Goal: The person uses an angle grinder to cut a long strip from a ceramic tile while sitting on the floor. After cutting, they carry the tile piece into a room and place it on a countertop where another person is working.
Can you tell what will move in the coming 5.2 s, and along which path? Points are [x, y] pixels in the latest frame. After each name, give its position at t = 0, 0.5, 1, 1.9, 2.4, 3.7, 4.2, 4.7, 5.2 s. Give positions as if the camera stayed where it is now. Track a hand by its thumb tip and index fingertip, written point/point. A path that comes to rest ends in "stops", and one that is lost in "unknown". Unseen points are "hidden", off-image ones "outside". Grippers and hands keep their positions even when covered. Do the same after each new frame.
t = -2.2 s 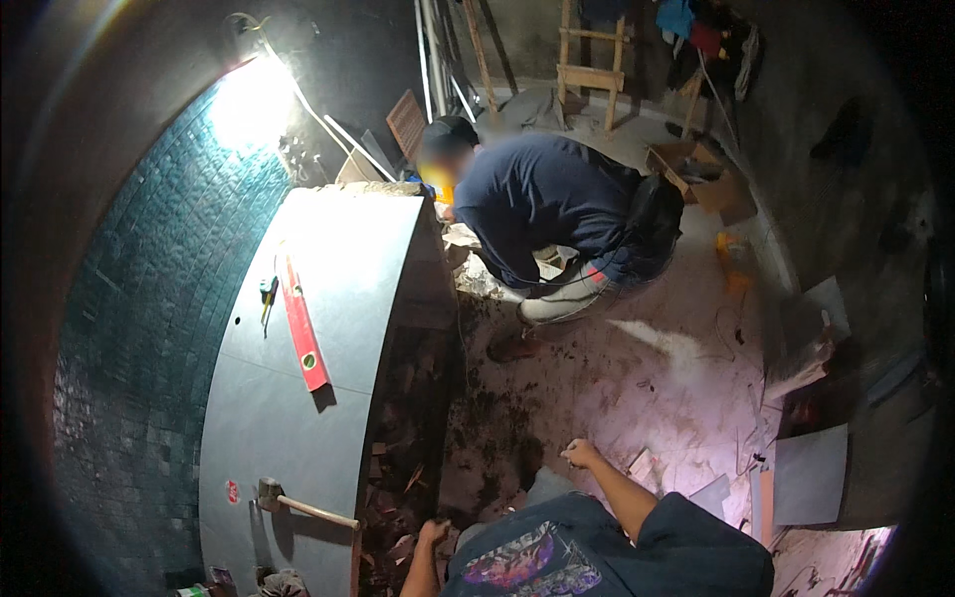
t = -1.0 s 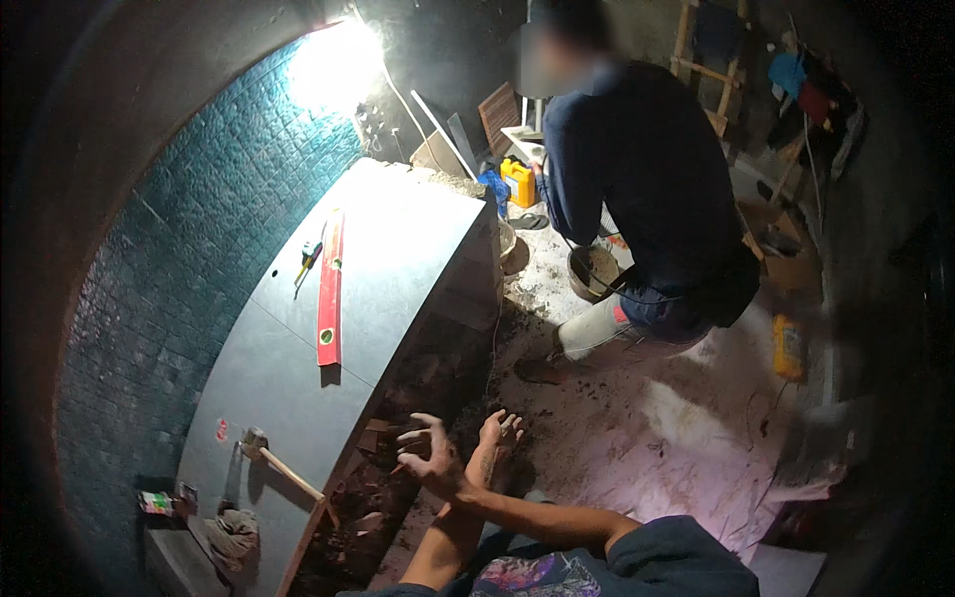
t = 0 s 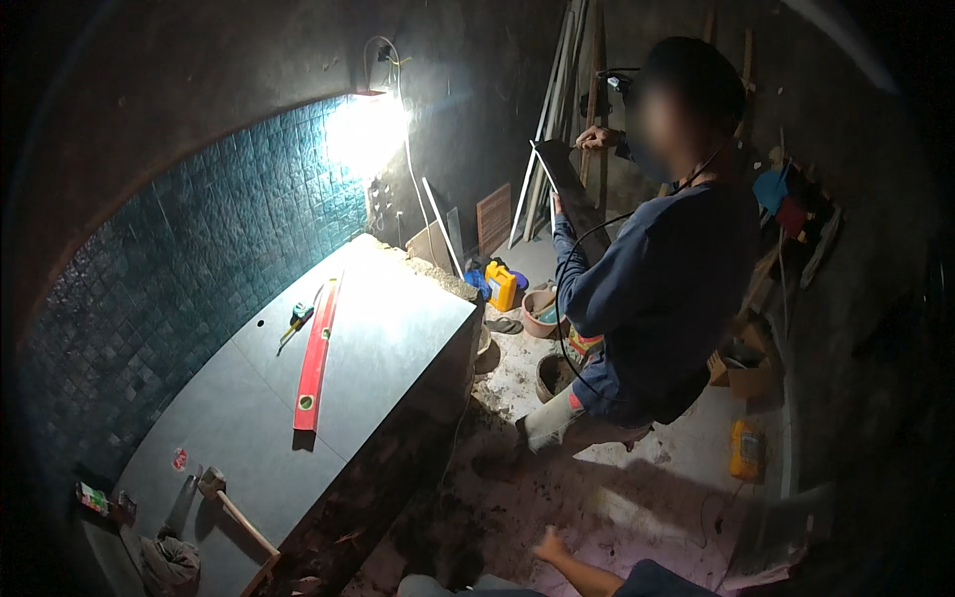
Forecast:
left hand: [371, 586]/[360, 596] [413, 553]/[403, 556] [396, 571]/[390, 578] [423, 552]/[414, 551] [384, 576]/[373, 579] [414, 549]/[412, 542] [398, 521]/[374, 483] [368, 494]/[393, 502] [364, 548]/[371, 549]
right hand: [531, 549]/[551, 525] [488, 543]/[503, 529] [467, 557]/[477, 541] [467, 559]/[476, 548] [510, 570]/[521, 565] [512, 559]/[517, 553] [418, 535]/[426, 526] [382, 521]/[388, 495] [485, 564]/[519, 554]

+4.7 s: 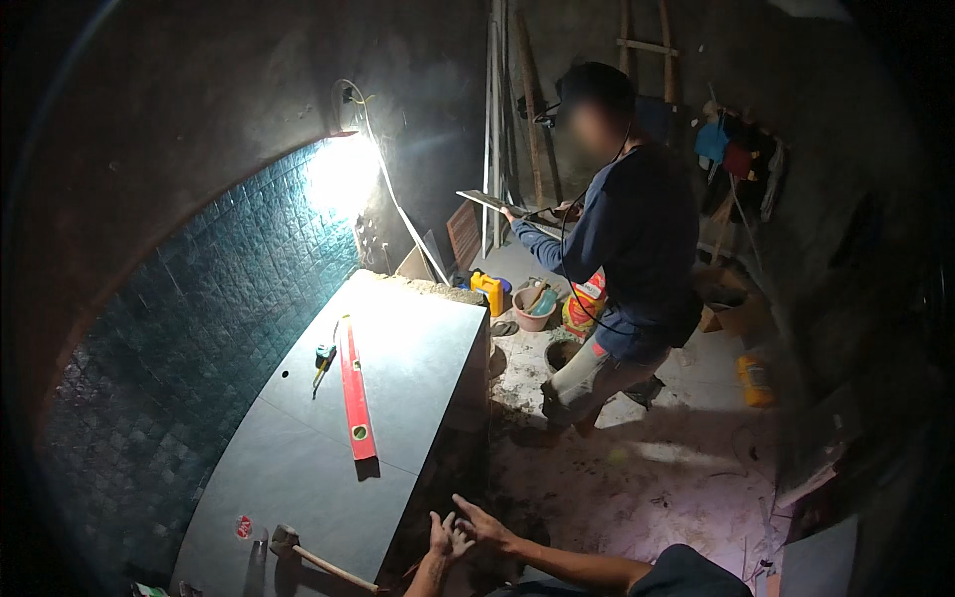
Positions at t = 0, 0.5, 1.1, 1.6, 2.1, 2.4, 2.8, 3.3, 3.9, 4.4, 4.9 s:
left hand: [436, 507]/[458, 510] [448, 560]/[453, 561] [446, 566]/[452, 578] [443, 583]/[447, 589] [442, 596]/outside [455, 591]/outside [446, 595]/outside [452, 595]/outside outside stops
right hand: [463, 522]/[459, 498] [559, 541]/[585, 524] [514, 537]/[525, 527] [516, 546]/[525, 539] [537, 546]/[547, 540] [525, 545]/[533, 538] [529, 548]/[539, 542] [529, 552]/[539, 546] [534, 554]/[544, 547] stops

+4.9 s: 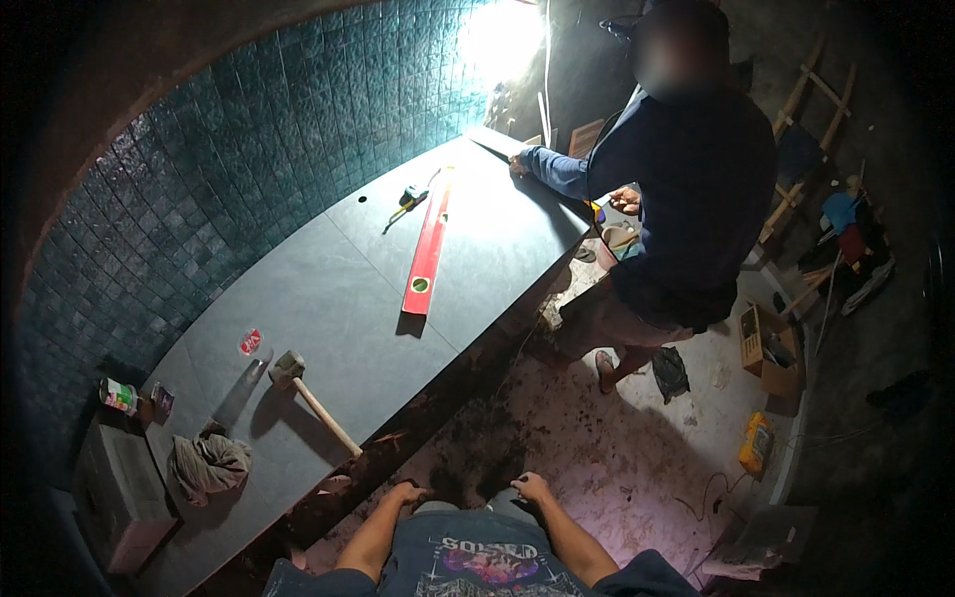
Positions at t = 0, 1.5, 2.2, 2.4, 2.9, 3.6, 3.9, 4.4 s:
left hand: [428, 491]/[414, 493] [421, 496]/[415, 498] [411, 493]/[418, 489] [421, 491]/[415, 493] [430, 488]/[419, 491] [511, 393]/[515, 397] [564, 429]/[568, 434] [612, 441]/[617, 446]
right hand: [512, 482]/[519, 480] [506, 485]/[517, 480] [504, 483]/[514, 477] [504, 484]/[515, 478] [500, 482]/[511, 476] [344, 451]/[345, 423] [427, 470]/[432, 448] [529, 523]/[533, 500]

